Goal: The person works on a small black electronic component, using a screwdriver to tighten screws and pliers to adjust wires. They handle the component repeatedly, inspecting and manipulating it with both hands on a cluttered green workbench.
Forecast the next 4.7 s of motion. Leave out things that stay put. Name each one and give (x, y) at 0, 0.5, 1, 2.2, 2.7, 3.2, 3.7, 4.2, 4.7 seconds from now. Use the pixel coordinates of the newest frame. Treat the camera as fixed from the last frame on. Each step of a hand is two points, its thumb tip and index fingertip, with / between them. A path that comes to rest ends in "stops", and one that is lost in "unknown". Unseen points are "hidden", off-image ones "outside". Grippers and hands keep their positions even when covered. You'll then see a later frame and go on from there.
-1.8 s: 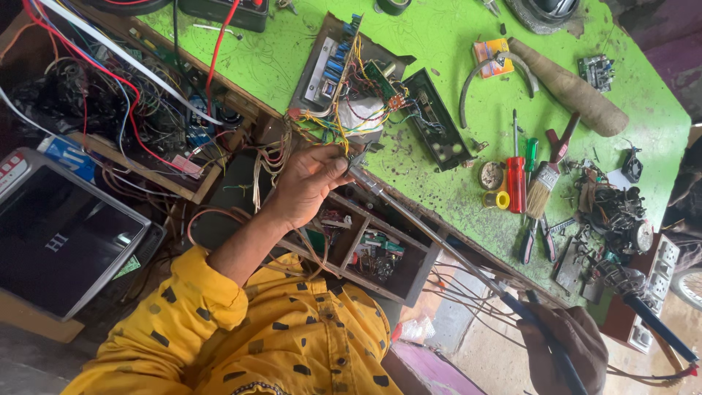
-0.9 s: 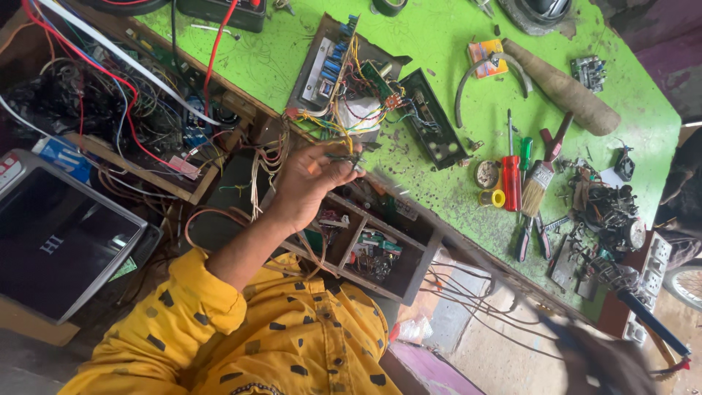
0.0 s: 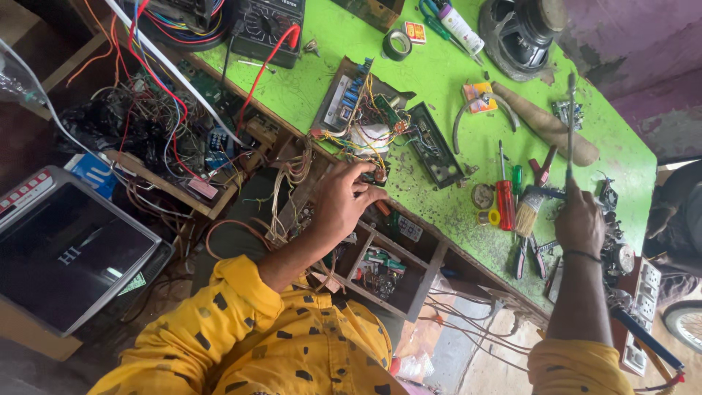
T-handle socket wrench: (570, 140) (570, 124) stops
left hand: (388, 188)/(377, 164) (372, 187)/(374, 165) (369, 179)/(367, 159) (368, 177)/(370, 155) (370, 174)/(369, 160) (369, 180)/(374, 164) stops
right hand: (568, 198)/(567, 173) (383, 190)/(397, 161) (386, 181)/(393, 157) (386, 182)/(393, 158) (387, 180)/(395, 158) (387, 184)/(394, 169) (389, 184)/(395, 168) (388, 183)/(391, 166) (387, 191)/(400, 168)

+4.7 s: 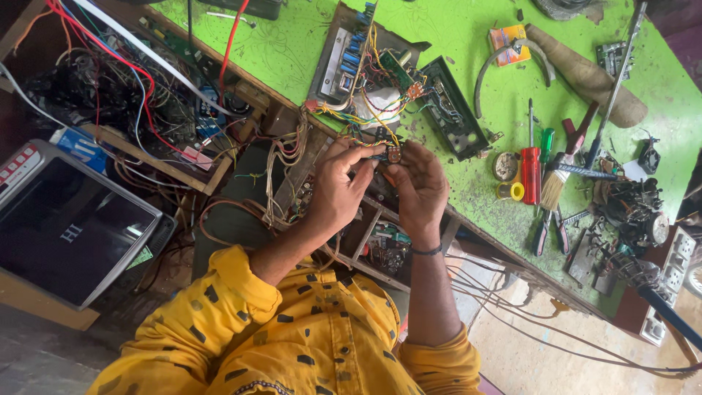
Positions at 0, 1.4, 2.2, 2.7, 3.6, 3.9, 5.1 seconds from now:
small black component with wired potentiometers: (389, 155) (389, 142) (397, 146) (370, 152) (351, 69) (346, 85) (297, 89)
left hand: (372, 162)/(381, 145) (376, 153)/(377, 137) (265, 209)/(297, 215) (334, 176)/(324, 163) (329, 167)/(323, 158) (334, 127)/(316, 91) (322, 87)/(329, 83)
right hand: (394, 168)/(409, 142) (386, 166)/(394, 152) (402, 158)/(405, 158) (377, 166)/(380, 162) (362, 88)/(368, 80) (357, 93)/(363, 84) (343, 103)/(356, 91)

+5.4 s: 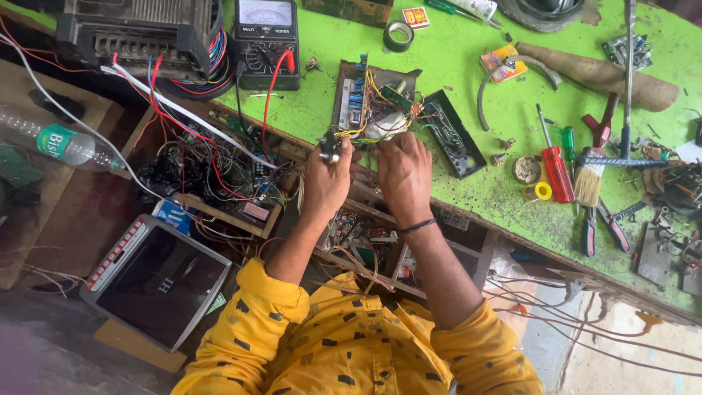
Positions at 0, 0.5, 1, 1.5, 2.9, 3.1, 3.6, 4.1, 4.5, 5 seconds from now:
small black component with wired potentiometers: (330, 147) (362, 170) (351, 144) (351, 147) (371, 173) (372, 176) (374, 182) (370, 180) (368, 178) (365, 177)
left hand: (351, 138)/(348, 148) (363, 157)/(355, 145) (367, 145)/(359, 127) (364, 148)/(356, 144) (358, 174)/(358, 156) (360, 167)/(359, 159) (360, 168)/(360, 155) (382, 174)/(364, 166) (369, 165)/(358, 155) (374, 175)/(367, 163)
right hand: (375, 149)/(379, 140) (378, 135)/(385, 132) (396, 125)/(402, 125) (397, 142)/(400, 137) (398, 157)/(396, 149) (397, 165)/(396, 154) (400, 163)/(399, 152) (400, 155)/(402, 149) (393, 156)/(398, 151) (402, 158)/(395, 146)

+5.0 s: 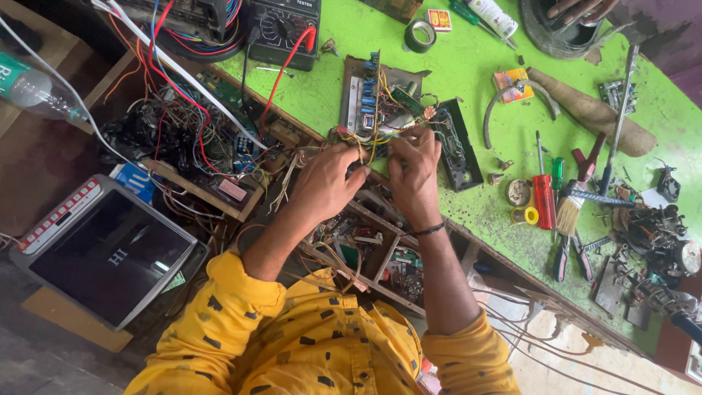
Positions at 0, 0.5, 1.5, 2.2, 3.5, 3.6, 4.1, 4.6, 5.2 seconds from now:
small black component with wired potentiometers: (356, 170) (351, 177) (352, 172) (374, 184) (317, 197) (313, 195) (309, 192) (314, 190) (300, 186)
black plastic stereo faceplate: (457, 145) (457, 145) (457, 145) (457, 145) (415, 144) (413, 150) (407, 151) (403, 148) (396, 140)
left hand: (367, 171)/(361, 157) (361, 179)/(352, 154) (360, 176)/(359, 161) (360, 193)/(369, 160) (309, 203)/(307, 168) (303, 203)/(301, 168) (300, 197)/(299, 164) (304, 197)/(303, 165) (295, 195)/(294, 161)
right hand: (396, 157)/(391, 145) (390, 159)/(386, 141) (388, 160)/(381, 136) (385, 197)/(387, 184) (380, 203)/(384, 175) (365, 211)/(365, 179) (353, 215)/(358, 186) (356, 214)/(352, 187) (329, 213)/(332, 178)

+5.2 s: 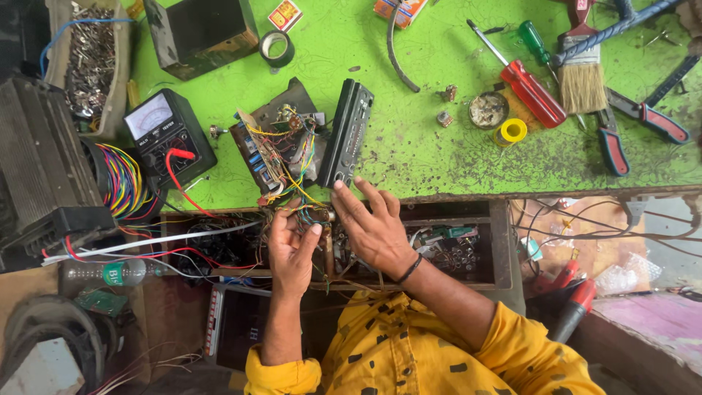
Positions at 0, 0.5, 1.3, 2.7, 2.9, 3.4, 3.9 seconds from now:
small black component with wired potentiometers: (318, 216) (310, 217) (357, 182) (376, 163) (373, 165) (372, 161) (368, 172)
black plastic stereo faceplate: (346, 134) (343, 133) (359, 122) stops
left hand: (317, 226)/(301, 200) (310, 226)/(295, 200) (362, 195)/(359, 179) (367, 170)/(367, 154) (366, 169)/(362, 153) (371, 163)/(362, 148) (363, 172)/(361, 164)
right hand: (359, 220)/(337, 193) (347, 225)/(325, 194) (371, 196)/(370, 185) (391, 175)/(385, 153) (389, 179)/(380, 155) (388, 176)/(382, 151) (378, 187)/(372, 158)

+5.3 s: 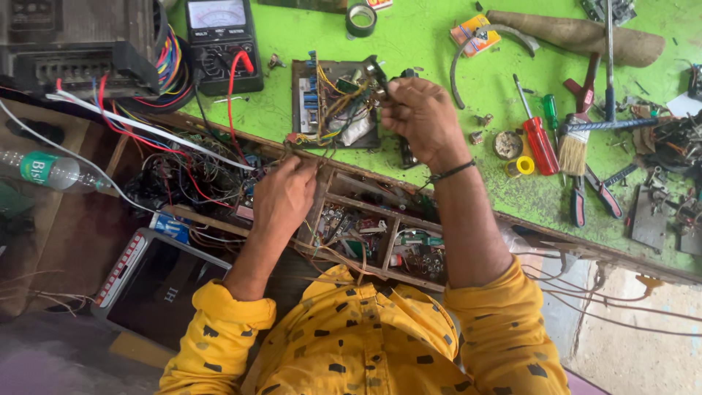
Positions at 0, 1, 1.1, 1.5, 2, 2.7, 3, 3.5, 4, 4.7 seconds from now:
small black component with wired potentiometers: (375, 79) (378, 164) (368, 182) (362, 180) (369, 181) stops
left hand: (313, 176)/(314, 161) (343, 196)/(342, 186) (351, 205)/(354, 193) (352, 195)/(356, 187) (357, 186)/(354, 176) (362, 185)/(356, 176) (362, 183)/(355, 178) (353, 173)/(352, 178) (353, 171)/(351, 178) (354, 168)/(350, 183)
right hand: (394, 83)/(393, 88) (386, 157)/(381, 160) (376, 181)/(374, 179) (367, 186)/(362, 184) (369, 184)/(364, 175) (365, 197)/(376, 157) (364, 197)/(375, 157) (359, 200)/(369, 158) (359, 200)/(369, 157) (361, 193)/(373, 155)

